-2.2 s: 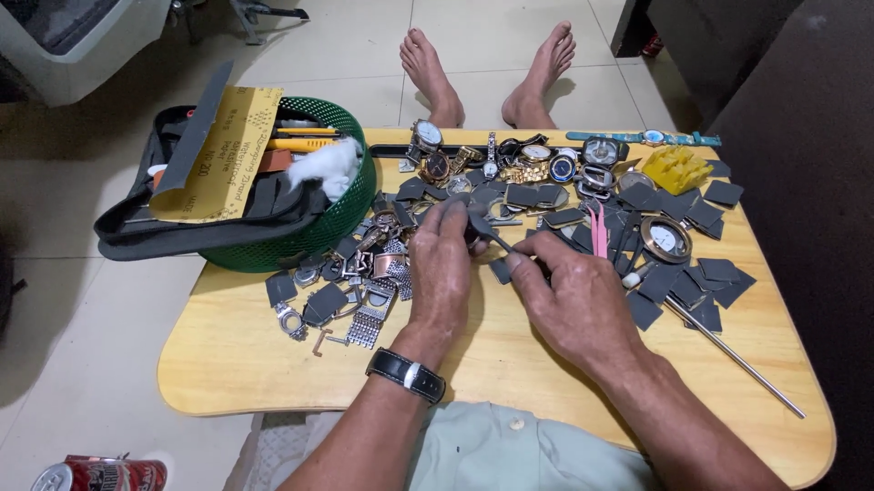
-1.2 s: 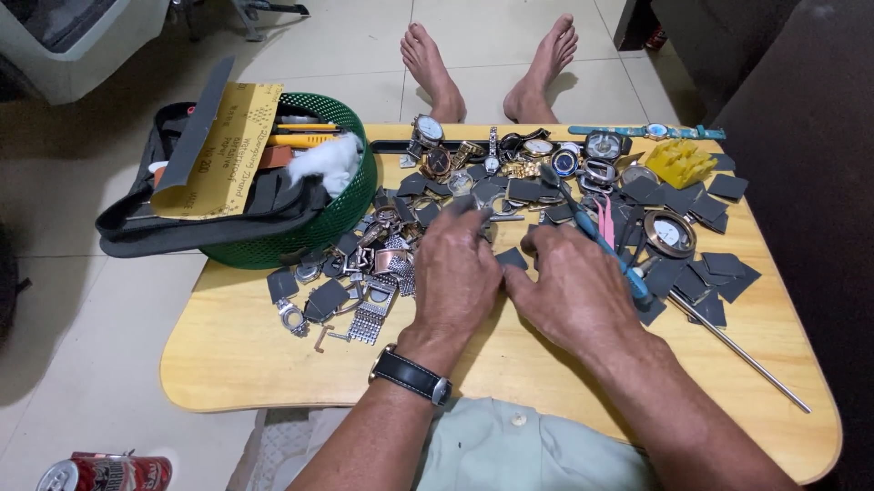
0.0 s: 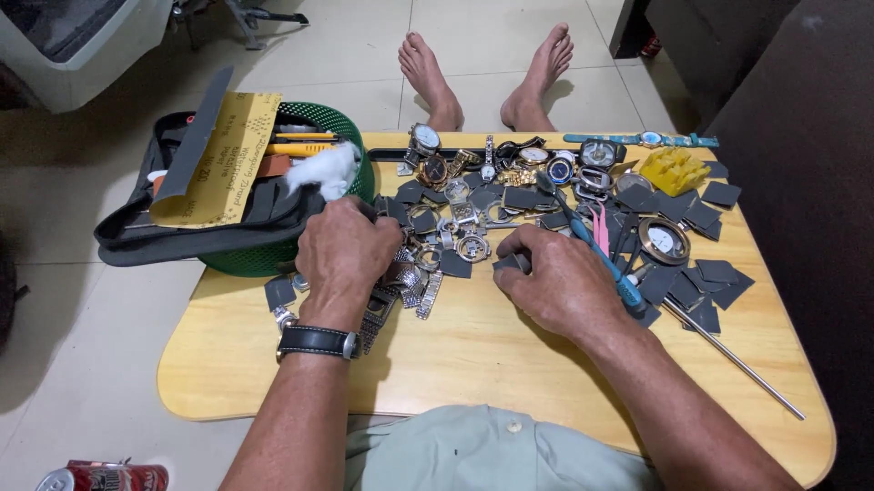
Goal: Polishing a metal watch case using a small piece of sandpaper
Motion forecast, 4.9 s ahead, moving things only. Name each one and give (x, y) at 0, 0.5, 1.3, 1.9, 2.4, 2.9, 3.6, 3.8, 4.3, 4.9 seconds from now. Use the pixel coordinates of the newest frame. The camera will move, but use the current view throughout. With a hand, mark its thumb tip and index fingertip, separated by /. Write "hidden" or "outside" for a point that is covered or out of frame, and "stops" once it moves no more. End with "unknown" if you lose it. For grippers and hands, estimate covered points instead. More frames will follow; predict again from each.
ring-shaped metal watch case: hidden (387, 203) (504, 236) (501, 241) (504, 240) (505, 243) (509, 247) (509, 247) (520, 251) (511, 251)
small dark sandpaper piece: (511, 263) (493, 252) (512, 240) (508, 243) (515, 238) (518, 237) (522, 241) (523, 240) (533, 235) (518, 244)
left hand: (377, 228)/(373, 226) (388, 201)/(389, 191) (512, 263)/(502, 210) (508, 259)/(496, 214) (510, 256)/(503, 227) (509, 252)/(515, 232) (511, 260)/(498, 223) (513, 260)/(501, 224) (504, 248)/(514, 249) (500, 246)/(513, 248)
right hand: (512, 279)/(505, 254) (493, 268)/(478, 233) (522, 222)/(523, 216) (519, 233)/(522, 224) (531, 231)/(527, 222) (524, 225)/(526, 225) (526, 236)/(535, 213) (532, 231)/(538, 214) (533, 227)/(541, 207) (527, 239)/(537, 212)

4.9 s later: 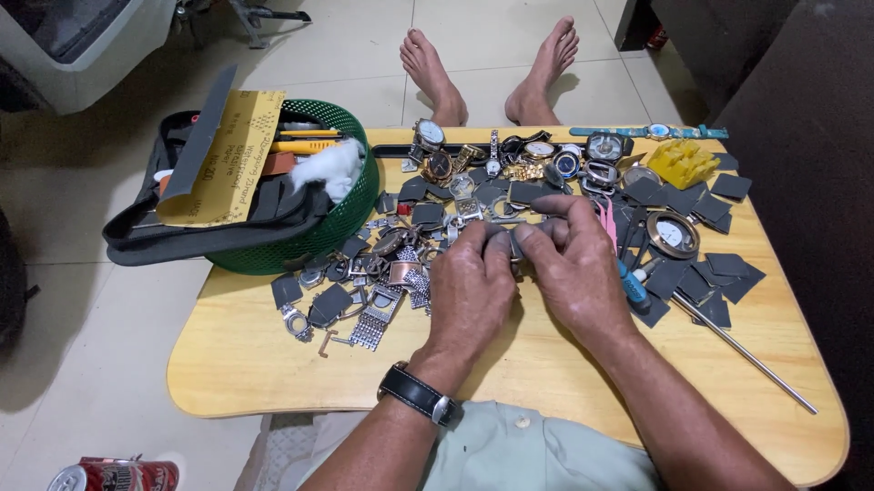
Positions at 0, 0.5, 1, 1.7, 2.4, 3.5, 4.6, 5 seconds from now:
ring-shaped metal watch case: (512, 245) (512, 247) (509, 241) (508, 246) (494, 246) stops
small dark sandpaper piece: (519, 239) (518, 239) (520, 230) (519, 228) (499, 238) (507, 226) (501, 239) (512, 234)
left hand: (501, 241)/(515, 242) (496, 240)/(509, 240) (486, 237)/(496, 228) (486, 238)/(499, 232) (477, 238)/(486, 233) (484, 237)/(492, 234) (478, 235)/(488, 234) (477, 239)/(486, 236)
right hand: (528, 233)/(539, 207) (528, 232)/(535, 206) (522, 224)/(527, 215) (525, 221)/(532, 207) (504, 229)/(506, 215) (511, 217)/(516, 217) (509, 233)/(520, 212) (520, 225)/(529, 210)

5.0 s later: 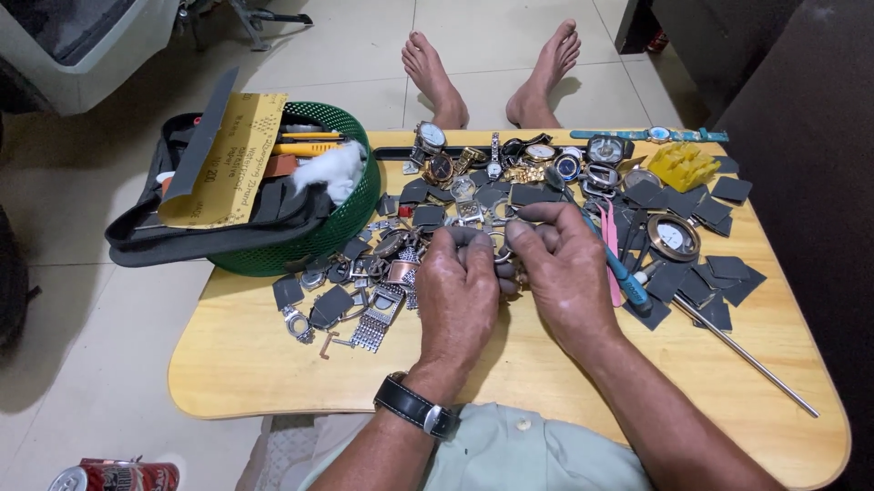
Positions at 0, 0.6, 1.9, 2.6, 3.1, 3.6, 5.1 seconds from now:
ring-shaped metal watch case: (498, 245) (491, 248) (494, 248) (496, 246) (499, 249) (524, 263) (496, 245)
left hand: (476, 242)/(485, 238) (474, 252)/(492, 252) (471, 249)/(487, 231) (480, 247)/(494, 246) (480, 248)/(497, 241) (507, 255)/(520, 254) (495, 242)/(496, 242)
right hand: (519, 227)/(528, 212) (505, 242)/(517, 226) (505, 242)/(512, 217) (506, 229)/(519, 211) (505, 223)/(519, 209) (515, 225)/(521, 216) (504, 220)/(507, 196)

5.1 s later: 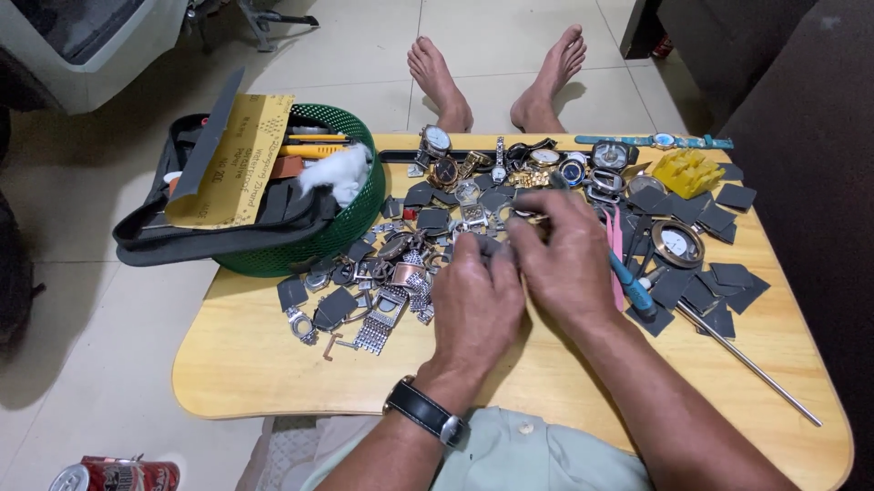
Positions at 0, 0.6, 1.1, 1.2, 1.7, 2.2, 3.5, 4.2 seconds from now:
small dark sandpaper piece: (519, 230) (551, 254) hidden hidden hidden hidden hidden hidden
small dark sandpaper piece: (335, 308) (334, 304) (512, 218) (512, 245) (520, 249) (517, 254) stops
left hand: (500, 253)/(501, 253) (529, 256)/(516, 272) (482, 250)/(493, 250) (473, 245)/(484, 241) (493, 257)/(507, 251) (492, 255)/(507, 253) (493, 253)/(499, 252) (498, 267)/(505, 259)
right hand: (510, 230)/(513, 207) (356, 307)/(344, 289) (508, 205)/(513, 182) (517, 239)/(519, 220) (522, 231)/(529, 219) (525, 234)/(531, 223) (526, 240)/(535, 224) (527, 242)/(537, 226)

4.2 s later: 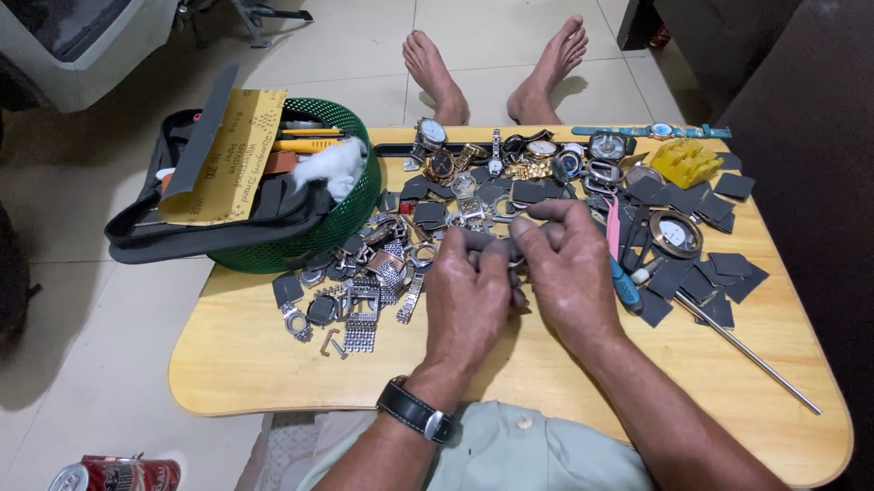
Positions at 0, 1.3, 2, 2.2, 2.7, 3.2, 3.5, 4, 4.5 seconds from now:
ring-shaped metal watch case: (508, 252) (485, 242) (494, 239) (494, 240) (510, 244) (495, 240) (490, 237) (497, 236) (514, 245)
small dark sandpaper piece: (515, 241) (491, 244) (504, 232) (502, 233) (518, 220) (500, 234) (498, 237) (508, 226) (514, 220)
left hand: (494, 252)/(501, 243) (465, 236)/(478, 236) (481, 238)/(497, 232) (474, 234)/(492, 233) (496, 232)/(507, 234) (478, 231)/(490, 233) (468, 231)/(478, 225) (480, 235)/(499, 223) (498, 237)/(512, 233)
right hand: (523, 226)/(534, 210) (491, 240)/(505, 225) (507, 222)/(518, 206) (505, 222)/(512, 202) (521, 210)/(520, 206) (501, 225)/(513, 210) (503, 232)/(515, 210) (508, 216)/(514, 203) (514, 211)/(515, 206)

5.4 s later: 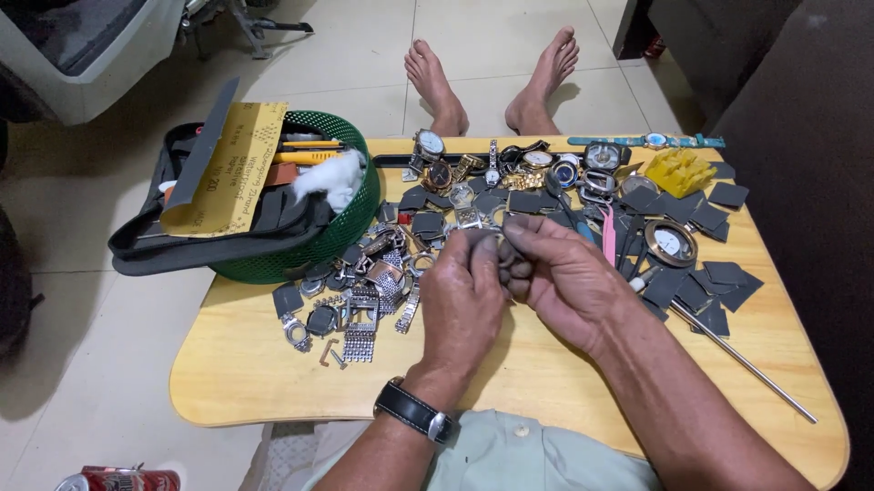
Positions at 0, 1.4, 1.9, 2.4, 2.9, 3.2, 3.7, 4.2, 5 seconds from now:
left hand: (481, 242)/(495, 240) (495, 249)/(501, 241) (493, 245)/(497, 236) (497, 242)/(502, 234) (492, 250)/(498, 231) (486, 249)/(492, 231) (491, 250)/(498, 232) (498, 252)/(506, 234) (474, 245)/(482, 236)
right hand: (508, 229)/(505, 221) (517, 236)/(509, 230) (515, 222)/(520, 207) (524, 229)/(514, 209) (518, 230)/(512, 218) (511, 236)/(509, 219) (513, 227)/(512, 217) (525, 216)/(526, 208) (508, 229)/(508, 219)

